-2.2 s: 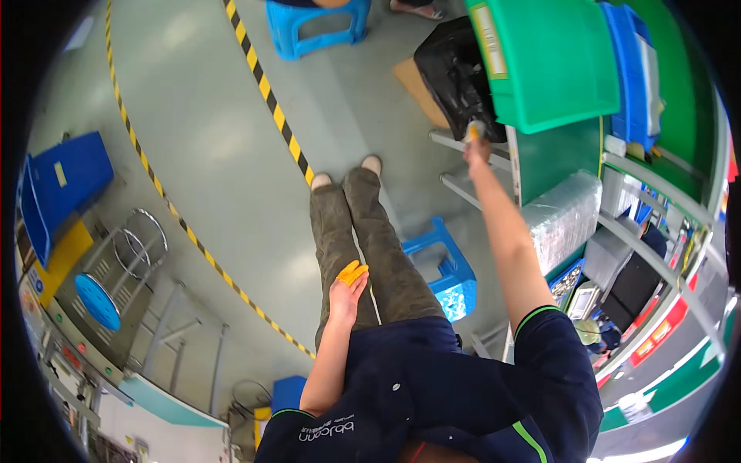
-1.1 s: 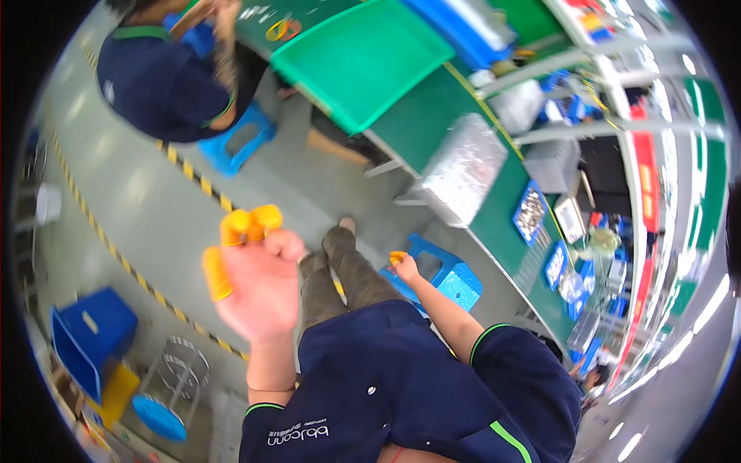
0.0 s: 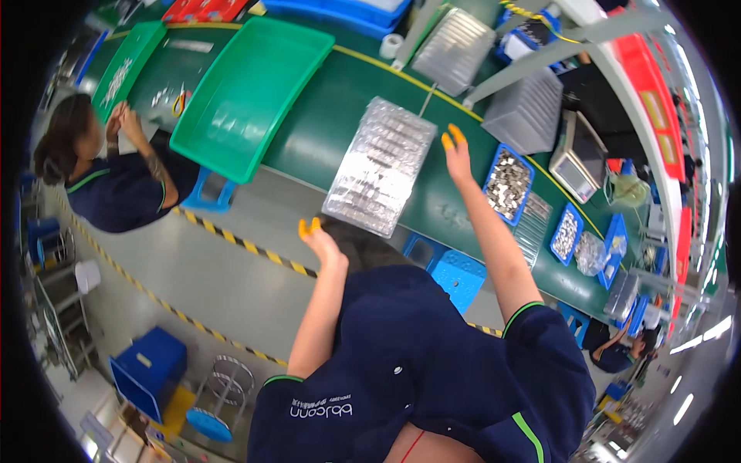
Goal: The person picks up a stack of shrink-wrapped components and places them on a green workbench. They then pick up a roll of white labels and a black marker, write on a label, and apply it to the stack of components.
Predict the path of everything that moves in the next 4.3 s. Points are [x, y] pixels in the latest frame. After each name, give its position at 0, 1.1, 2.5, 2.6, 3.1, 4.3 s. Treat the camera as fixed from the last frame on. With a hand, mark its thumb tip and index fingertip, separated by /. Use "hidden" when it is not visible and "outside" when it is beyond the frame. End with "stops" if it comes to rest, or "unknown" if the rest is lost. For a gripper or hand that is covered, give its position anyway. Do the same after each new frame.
left hand: [313, 220]/[306, 219] [319, 225]/[325, 219] [337, 221]/[334, 211] [334, 227]/[336, 216] [335, 221]/[351, 199] [427, 138]/[423, 130]
right hand: [444, 136]/[450, 127] [373, 98]/[376, 99] [342, 184]/[353, 177] [345, 183]/[353, 176] [336, 176]/[330, 169] [395, 237]/[379, 210]

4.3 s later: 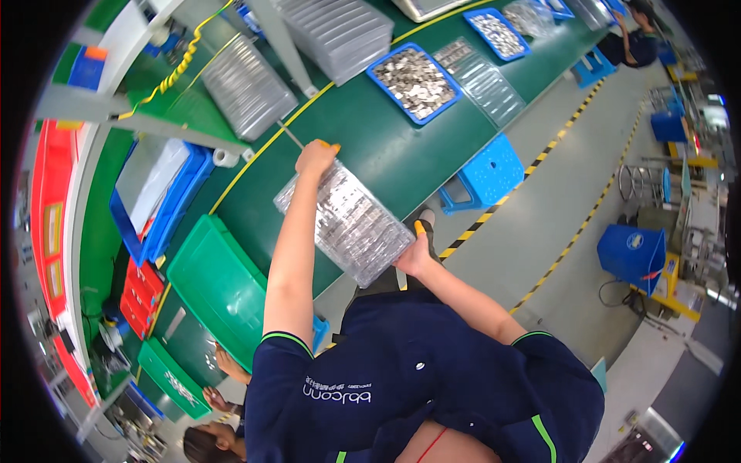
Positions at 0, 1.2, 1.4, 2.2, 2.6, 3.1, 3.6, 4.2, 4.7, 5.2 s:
shrink-wrapped stack of component trays: [345, 222] [354, 215] [380, 230] [572, 262] [606, 201] [626, 124] [601, 48] [567, 14] stops
left hand: [333, 150]/[324, 148] [313, 184]/[307, 172] [339, 205]/[332, 189] [576, 211]/[569, 217] [599, 156]/[592, 153] [617, 87]/[615, 99] [588, 17]/[587, 26] outside stops
right hand: [417, 223]/[385, 225] [410, 208]/[414, 203] [440, 222]/[436, 219] [599, 270]/[586, 266] [633, 222]/[622, 211] [647, 146]/[637, 138] [620, 64]/[610, 61] [588, 34]/[579, 36] [592, 33]/[584, 36] [592, 40]/[583, 39]

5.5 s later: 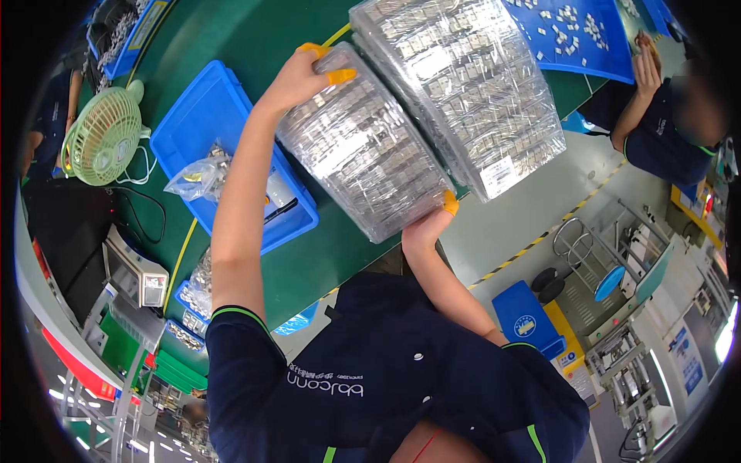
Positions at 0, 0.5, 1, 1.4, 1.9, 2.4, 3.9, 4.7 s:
shrink-wrapped stack of component trays: [364, 142] [364, 142] [368, 155] [385, 171] [382, 172] [383, 174] [368, 140] [368, 140]
shrink-wrapped tray stack with white label: [465, 87] [465, 87] [465, 87] [465, 87] [465, 87] [503, 133] [488, 88] [492, 47]
left hand: [351, 76]/[327, 62] [357, 95]/[316, 62] [421, 220]/[366, 199] [418, 215]/[367, 202] [418, 216]/[373, 206] [441, 199]/[444, 173] [534, 190]/[467, 177] [572, 225]/[494, 187]
right hand: [448, 194]/[435, 175] [453, 199]/[454, 189] [460, 184]/[461, 169] [463, 182]/[466, 166] [462, 184]/[459, 170] [470, 183]/[475, 165] [569, 100]/[546, 90] [597, 72]/[550, 68]

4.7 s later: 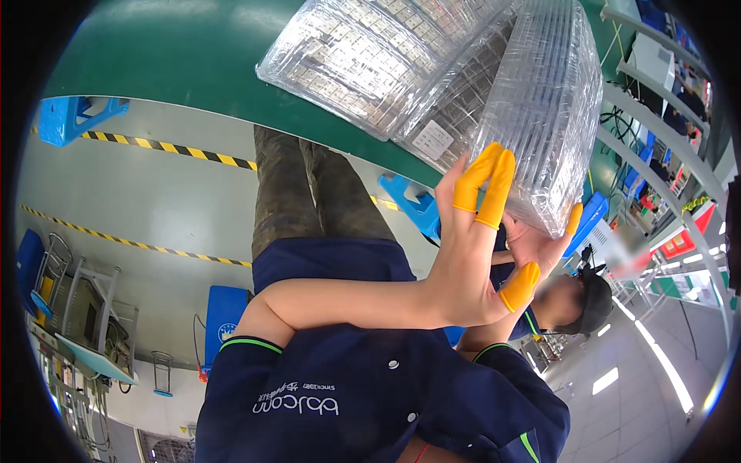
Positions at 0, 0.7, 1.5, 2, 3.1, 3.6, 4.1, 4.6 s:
shrink-wrapped tray stack with white label: [542, 116] [524, 114] [507, 98] [517, 99] [577, 126] [546, 112] [515, 100] [519, 100]
left hand: [535, 266]/[505, 164] [425, 151]/[422, 114] [425, 100]/[431, 82] [494, 119]/[461, 62] [542, 209]/[566, 111] [513, 181]/[514, 84] [492, 159]/[475, 71] [492, 151]/[477, 70]
right hand: [578, 205]/[545, 168] [563, 200]/[526, 162] [533, 189]/[503, 157] [525, 180]/[491, 152] [557, 213]/[543, 164] [534, 201]/[516, 160] [516, 185]/[491, 156] [511, 176]/[491, 161]

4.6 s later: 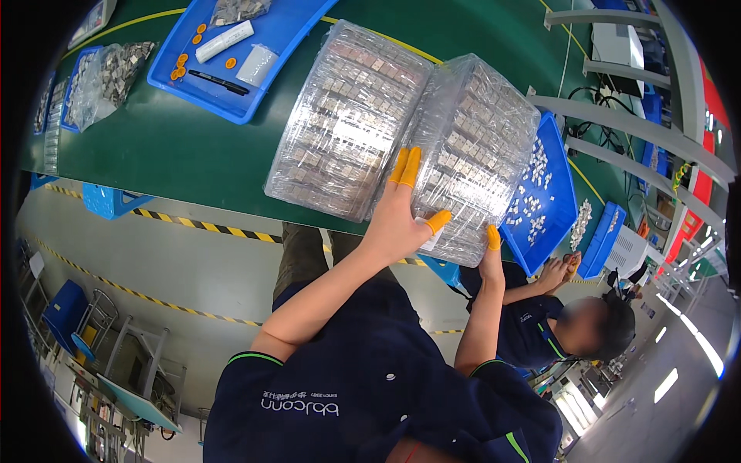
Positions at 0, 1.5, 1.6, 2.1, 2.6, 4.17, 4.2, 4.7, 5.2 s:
shrink-wrapped stack of component trays: [350, 119] [334, 138] [338, 130] [334, 155] [328, 128] [334, 154] [334, 154] [335, 149] [327, 144]
shrink-wrapped tray stack with white label: [472, 157] [456, 152] [456, 156] [445, 188] [421, 207] [448, 188] stops
shrink-wrapped tray stack with white label: hidden hidden hidden [408, 209] [401, 224] stops
left hand: [443, 215]/[415, 153] [340, 204]/[336, 196] [341, 204]/[336, 194] [319, 216]/[275, 204] [352, 190]/[295, 160] [361, 206]/[369, 196] [362, 207]/[370, 197] [358, 203]/[366, 194] [342, 196]/[352, 189]
right hand: [487, 224]/[473, 213] [459, 226]/[446, 205] [456, 228]/[448, 207] [406, 229]/[436, 222] [387, 210]/[449, 244] [401, 205]/[441, 216] stops

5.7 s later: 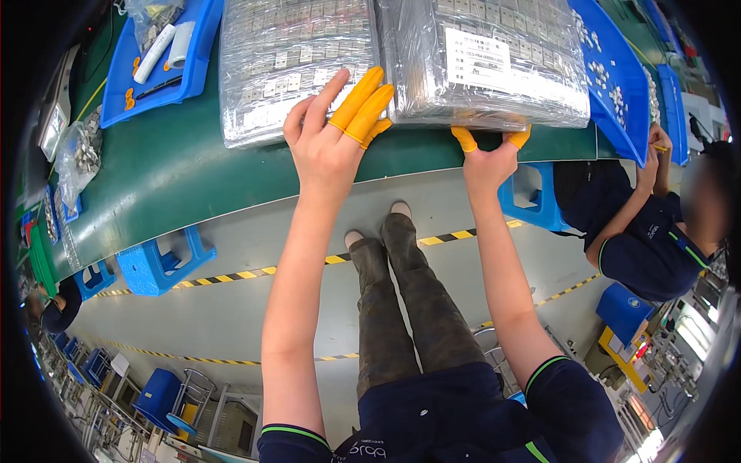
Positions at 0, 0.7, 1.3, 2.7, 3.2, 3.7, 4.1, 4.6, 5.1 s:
shrink-wrapped stack of component trays: [301, 66] [301, 67] [300, 85] [303, 47] stops
shrink-wrapped tray stack with white label: [489, 60] [490, 64] [491, 73] [491, 33] stops
left hand: [379, 120]/[376, 95] [378, 134]/[343, 108] [373, 126]/[231, 127] [368, 172]/[346, 143] [311, 311]/[294, 296] [336, 340]/[334, 339] [413, 299]/[405, 300] [414, 306]/[410, 301] [414, 307]/[410, 302]
right hand: [452, 127]/[513, 113] [451, 130]/[509, 116] [452, 125]/[510, 111] [393, 147]/[397, 114] [395, 144]/[380, 111] [386, 149]/[392, 113] [391, 152]/[426, 116] [388, 150]/[426, 111] [391, 148]/[419, 110]

